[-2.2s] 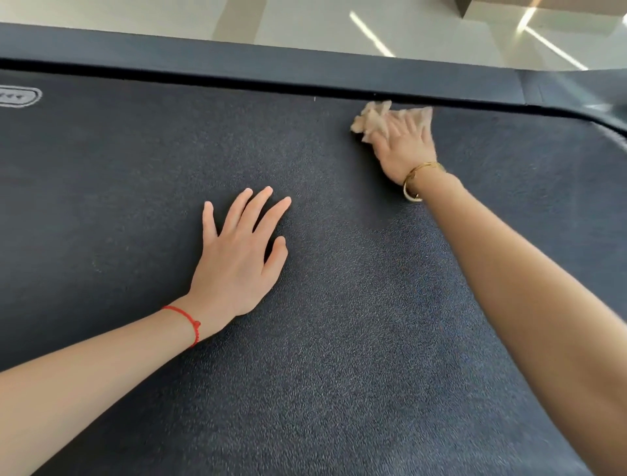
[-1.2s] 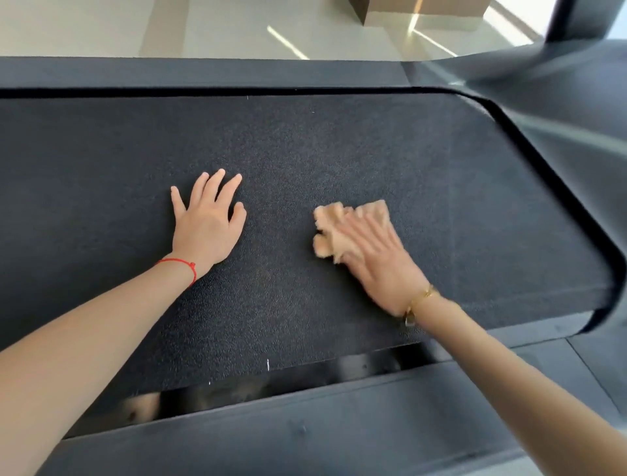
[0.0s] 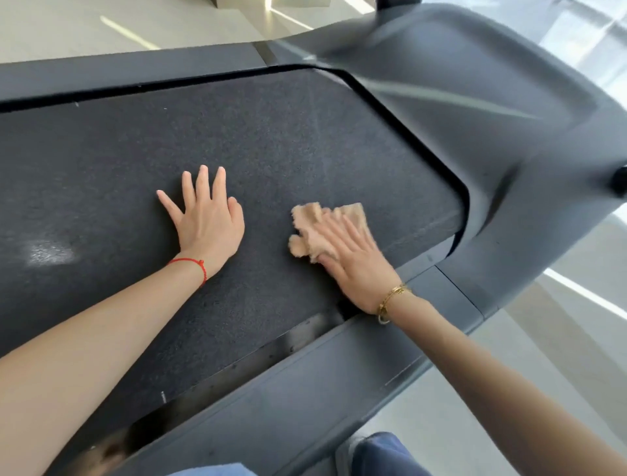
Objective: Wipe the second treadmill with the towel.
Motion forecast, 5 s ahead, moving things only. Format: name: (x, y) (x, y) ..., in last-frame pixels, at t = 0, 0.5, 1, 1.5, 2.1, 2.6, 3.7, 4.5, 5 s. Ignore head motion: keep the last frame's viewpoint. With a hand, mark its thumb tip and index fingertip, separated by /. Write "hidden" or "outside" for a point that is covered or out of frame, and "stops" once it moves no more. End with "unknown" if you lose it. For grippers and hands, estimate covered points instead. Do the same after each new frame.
beige towel: (328, 231) (367, 187) (366, 143) (358, 119) (289, 93) (237, 80) (329, 114) (339, 166) (397, 195)
left hand: (229, 199)/(217, 170) (229, 198)/(215, 170) (234, 177)/(219, 153) (235, 176)/(220, 151) (240, 175)/(220, 154) (238, 177)/(219, 153) (232, 187)/(214, 159) (209, 213)/(194, 183) (208, 217)/(194, 188)
right hand: (320, 251)/(314, 221) (356, 203)/(351, 179) (355, 150)/(356, 134) (347, 126)/(346, 114) (283, 101)/(281, 84) (234, 88)/(222, 79) (321, 122)/(318, 112) (329, 177)/(327, 163) (381, 210)/(381, 187)

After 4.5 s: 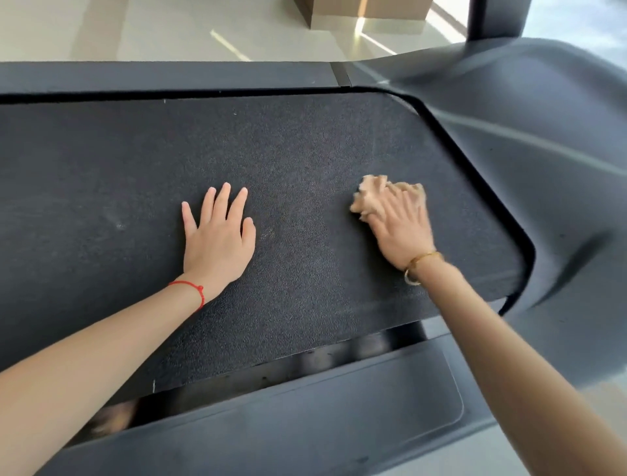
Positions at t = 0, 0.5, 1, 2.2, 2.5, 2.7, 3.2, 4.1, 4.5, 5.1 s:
beige towel: (386, 197) (444, 240) (417, 256) (365, 105) (286, 103) (332, 98) (316, 142) (301, 181) (209, 256) (220, 264)
left hand: (246, 219)/(240, 188) (244, 223)/(239, 192) (283, 207)/(275, 179) (290, 192)/(276, 167) (289, 193)/(276, 169) (290, 192)/(277, 166) (290, 192)/(277, 167) (169, 244)/(162, 208) (149, 253)/(143, 216) (134, 258)/(135, 220)
right hand: (372, 206)/(375, 192) (422, 253)/(429, 228) (404, 277)/(402, 244) (353, 108)/(360, 96) (279, 110)/(278, 96) (326, 105)/(318, 95) (311, 152)/(308, 134) (290, 196)/(291, 170) (202, 286)/(195, 252) (220, 293)/(211, 256)

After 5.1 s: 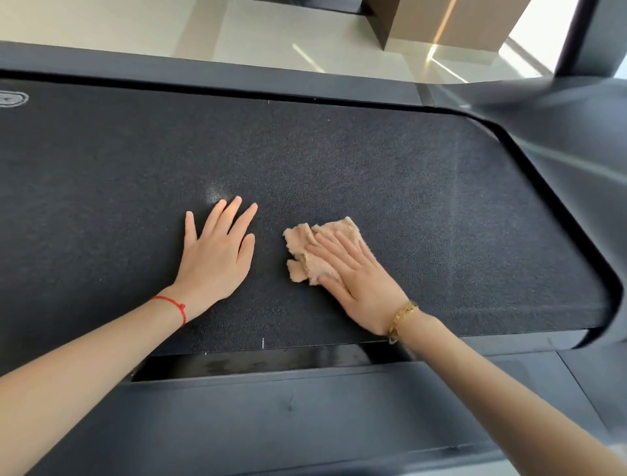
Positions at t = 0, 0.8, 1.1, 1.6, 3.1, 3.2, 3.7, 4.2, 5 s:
beige towel: (322, 250) (300, 265) (233, 279) (263, 173) (192, 146) (146, 163) (83, 171) (16, 237) outside
left hand: (246, 234)/(249, 202) (178, 242)/(180, 208) (177, 240)/(180, 208) (106, 231)/(99, 198) (50, 239)/(56, 204) (20, 235)/(29, 201) outside outside outside
right hand: (322, 276)/(312, 243) (288, 292)/(292, 256) (212, 313)/(216, 271) (250, 186)/(257, 166) (178, 159)/(183, 133) (129, 177)/(134, 153) (64, 184)/(77, 155) outside/(12, 227) outside

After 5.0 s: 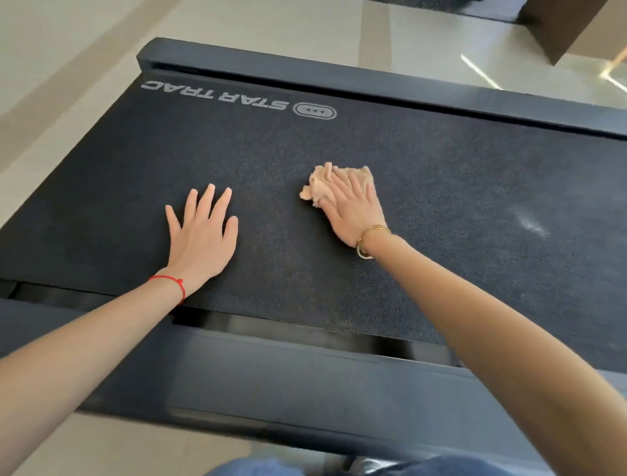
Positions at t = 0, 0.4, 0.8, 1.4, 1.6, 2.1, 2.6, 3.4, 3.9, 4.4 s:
beige towel: (336, 184) (284, 215) (268, 221) (276, 105) (207, 130) (308, 145) (251, 206) (177, 168) (127, 232) (157, 148)
left hand: (230, 218)/(225, 189) (216, 215)/(210, 187) (215, 217)/(209, 189) (218, 216)/(209, 188) (218, 215)/(210, 188) (218, 216)/(211, 187) (160, 236)/(151, 204) (80, 206)/(82, 177) (78, 210)/(82, 179) (75, 206)/(80, 177)
right hand: (326, 197)/(327, 172) (285, 232)/(275, 208) (265, 245)/(253, 220) (267, 114)/(274, 97) (200, 141)/(198, 128) (300, 156)/(301, 131) (252, 224)/(236, 199) (168, 184)/(168, 157) (122, 260)/(120, 232) (139, 160)/(153, 137)

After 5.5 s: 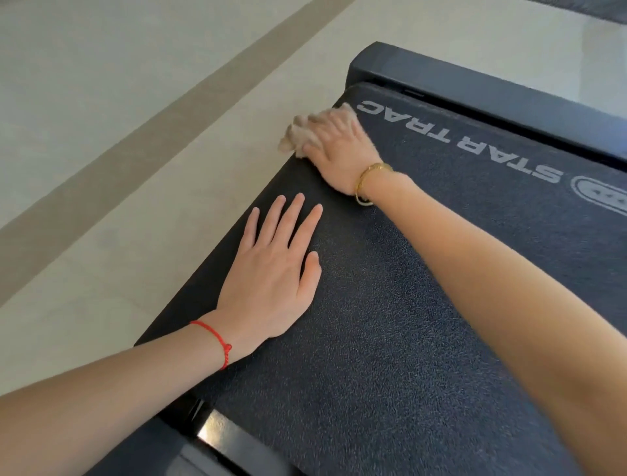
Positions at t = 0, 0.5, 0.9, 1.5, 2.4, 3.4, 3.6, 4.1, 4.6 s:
beige towel: (317, 131) (374, 194) (446, 234) (469, 441) outside (613, 295) (571, 288) (513, 153) outside
left hand: (312, 251)/(313, 205) (312, 252)/(313, 206) (313, 250)/(315, 207) (372, 339)/(383, 286) (372, 344)/(384, 292) (469, 309)/(469, 261) (478, 312)/(468, 260) stops
right hand: (309, 143)/(306, 123) (365, 212)/(362, 177) (427, 250)/(432, 211) outside/(432, 394) outside/(500, 475) (589, 304)/(592, 267) (559, 308)/(554, 262) (495, 162)/(504, 139) (604, 209)/(619, 186)

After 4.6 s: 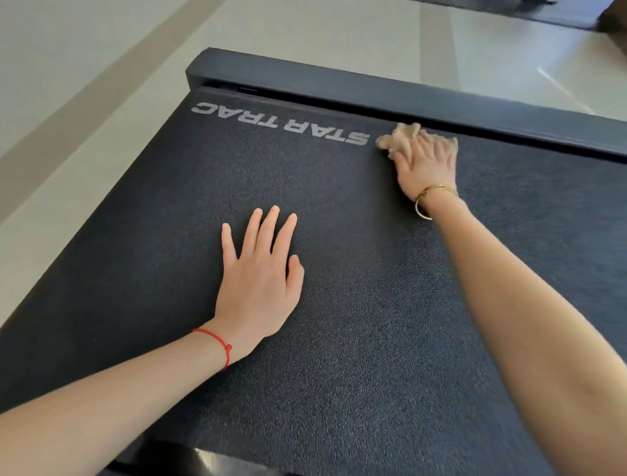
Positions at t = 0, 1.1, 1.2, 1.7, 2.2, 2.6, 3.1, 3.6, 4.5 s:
beige towel: (417, 145) (463, 244) (433, 258) (476, 299) (503, 337) (427, 399) (428, 315) (513, 219) (484, 181)
left hand: (293, 255)/(288, 217) (291, 256)/(288, 216) (291, 255)/(289, 216) (290, 258)/(287, 219) (297, 273)/(294, 231) (324, 313)/(321, 262) (340, 295)/(343, 250) (376, 266)/(375, 224) (379, 268)/(374, 224)
right hand: (398, 154)/(410, 134) (440, 257)/(447, 227) (409, 275)/(411, 238) (444, 314)/(454, 276) (475, 362)/(477, 316) (406, 445)/(405, 375) (406, 343)/(404, 290) (491, 226)/(502, 202) (464, 189)/(470, 170)

